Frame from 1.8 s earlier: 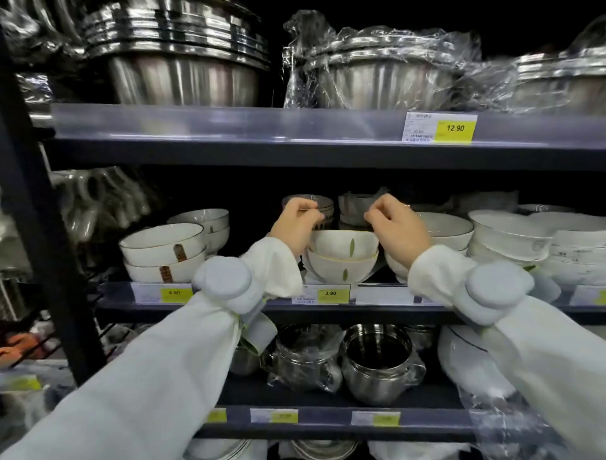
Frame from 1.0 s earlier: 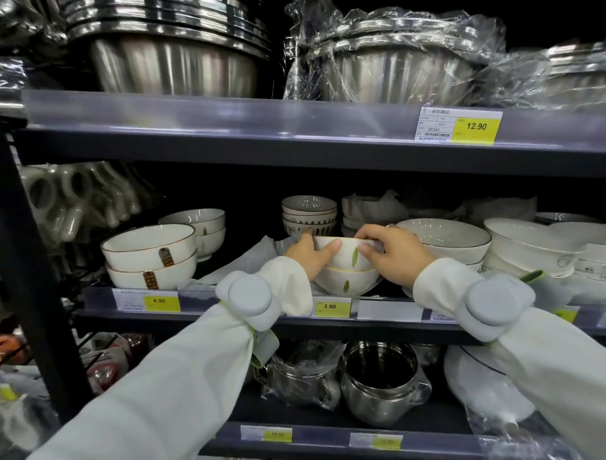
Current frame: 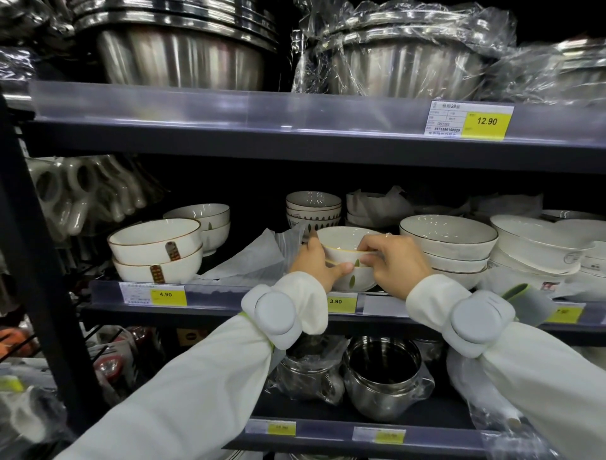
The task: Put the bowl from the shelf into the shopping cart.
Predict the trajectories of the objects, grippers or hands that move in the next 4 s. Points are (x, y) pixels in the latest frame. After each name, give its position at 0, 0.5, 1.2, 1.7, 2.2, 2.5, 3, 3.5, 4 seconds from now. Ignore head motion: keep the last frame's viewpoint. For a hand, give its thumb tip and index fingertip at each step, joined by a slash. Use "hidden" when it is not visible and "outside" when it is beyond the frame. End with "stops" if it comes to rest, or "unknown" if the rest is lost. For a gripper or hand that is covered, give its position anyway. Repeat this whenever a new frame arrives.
left hand: (351, 263)/(319, 239) (351, 263)/(318, 237) (333, 257)/(317, 222) (309, 292)/(300, 249) (248, 321)/(246, 272) (212, 359)/(213, 306) outside/(192, 420) outside outside
right hand: (363, 256)/(357, 257) (364, 256)/(358, 255) (391, 257)/(369, 239) (363, 293)/(349, 270) (289, 327)/(279, 299) (247, 368)/(236, 337) outside/(204, 457) outside outside

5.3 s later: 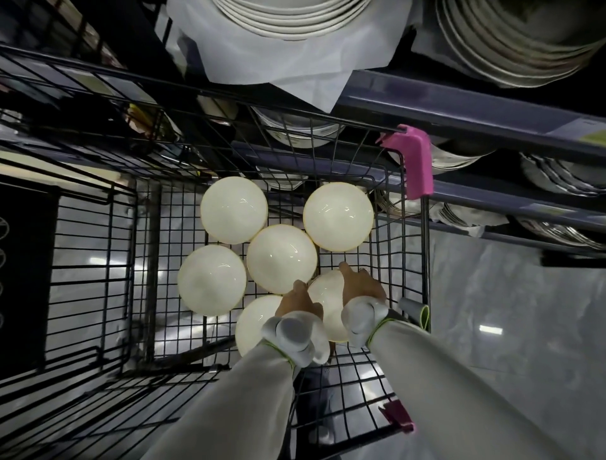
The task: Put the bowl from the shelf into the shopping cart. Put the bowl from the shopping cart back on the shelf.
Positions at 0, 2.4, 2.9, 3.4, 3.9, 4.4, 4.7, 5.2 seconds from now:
white bowl with green leaf: (330, 304) (371, 152) hidden hidden hidden hidden hidden hidden
left hand: (311, 304)/(305, 292) (296, 164)/(292, 140) unknown
right hand: (339, 292)/(343, 268) (458, 116)/(485, 115) unknown

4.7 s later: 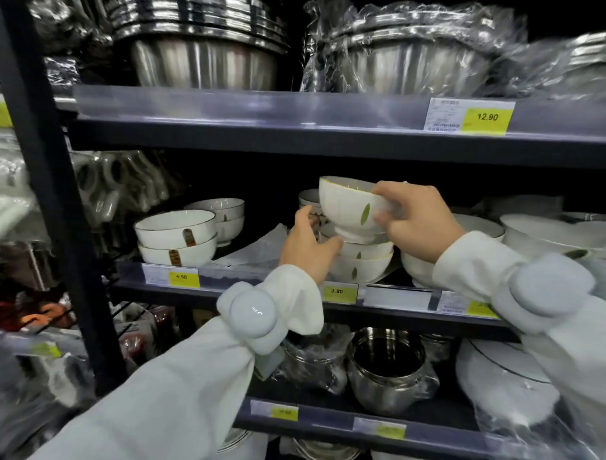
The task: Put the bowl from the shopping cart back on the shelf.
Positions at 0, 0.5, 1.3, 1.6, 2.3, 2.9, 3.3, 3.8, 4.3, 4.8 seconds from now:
white bowl with green leaf: (357, 208) (360, 220) (353, 229) (353, 227) (355, 227) (347, 228) (347, 228) (347, 228) (347, 228) hidden
left hand: (339, 236)/(310, 202) (370, 253)/(316, 209) (371, 254)/(317, 208) (373, 254)/(317, 206) (374, 254)/(318, 208) (346, 246)/(311, 202) (292, 250)/(277, 210) (231, 302)/(227, 262) (193, 395)/(203, 349) outside
right hand: (377, 213)/(362, 199) (379, 224)/(366, 213) (373, 239)/(358, 235) (374, 240)/(358, 238) (373, 238)/(360, 235) (384, 237)/(367, 216) (332, 248)/(323, 222) (248, 306)/(242, 279) (221, 392)/(211, 364) outside

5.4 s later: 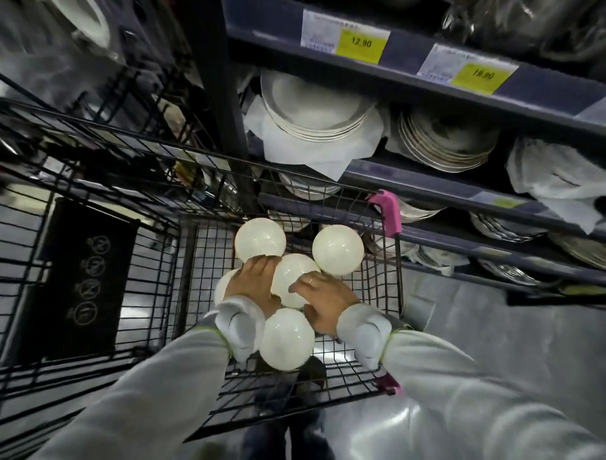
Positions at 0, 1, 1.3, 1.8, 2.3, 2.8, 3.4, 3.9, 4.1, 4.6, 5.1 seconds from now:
white leaf bowl with barcode sticker: (286, 339) (288, 317) (289, 319) (284, 317) (292, 318) (301, 323) (317, 318) (338, 296) (353, 277) hidden hidden
left hand: (278, 292)/(279, 255) (270, 335)/(283, 304) (268, 337)/(284, 308) (267, 340)/(286, 315) (282, 336)/(279, 328) (293, 337)/(283, 329) (308, 317)/(303, 316) (317, 277)/(312, 281) (320, 254)/(322, 256) (351, 176)/(351, 180) outside
right hand: (309, 308)/(294, 290) (302, 335)/(298, 331) (303, 341)/(300, 337) (298, 343)/(299, 347) (308, 355)/(299, 350) (308, 339)/(304, 342) (313, 319)/(306, 316) (324, 283)/(320, 280) (328, 261)/(324, 262) (369, 191)/(370, 193) outside

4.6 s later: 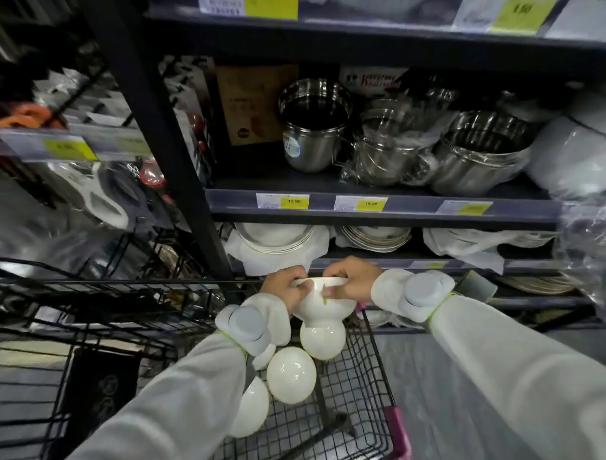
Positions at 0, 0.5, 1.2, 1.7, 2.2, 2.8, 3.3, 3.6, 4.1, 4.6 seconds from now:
white leaf bowl with barcode sticker: (323, 299) (352, 214) outside outside outside outside outside outside outside outside
left hand: (308, 282)/(307, 288) (337, 186)/(340, 198) outside outside outside outside outside outside outside outside
right hand: (320, 292)/(321, 293) (362, 204)/(359, 203) outside outside outside outside outside outside outside outside

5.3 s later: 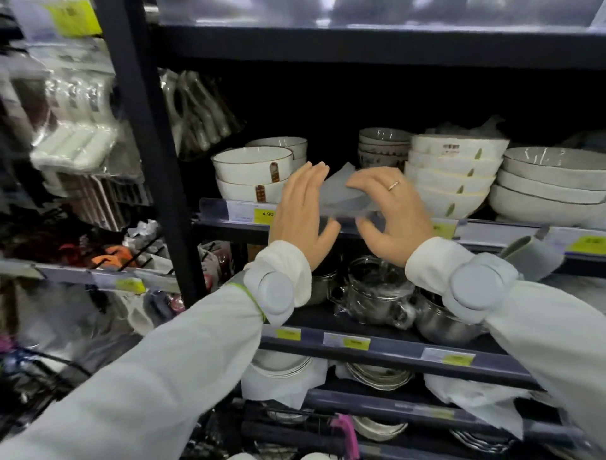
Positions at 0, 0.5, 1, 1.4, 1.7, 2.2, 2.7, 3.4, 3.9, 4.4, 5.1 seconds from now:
white bowl with yellow rim: (319, 456) (319, 456) (319, 456) (319, 456) (319, 456) (319, 456) (319, 456) outside outside outside (292, 444)
left hand: (332, 215)/(322, 166) (276, 301)/(280, 258) (265, 383)/(275, 339) (260, 447)/(277, 402) outside/(281, 432) outside/(283, 446) outside/(285, 457) outside/(286, 458) outside/(288, 451) outside/(302, 450) (300, 428)/(295, 430)
right hand: (359, 215)/(348, 184) (305, 302)/(292, 269) (292, 375)/(284, 344) (303, 440)/(294, 413) outside/(295, 447) outside outside outside outside outside (300, 444)/(294, 444)

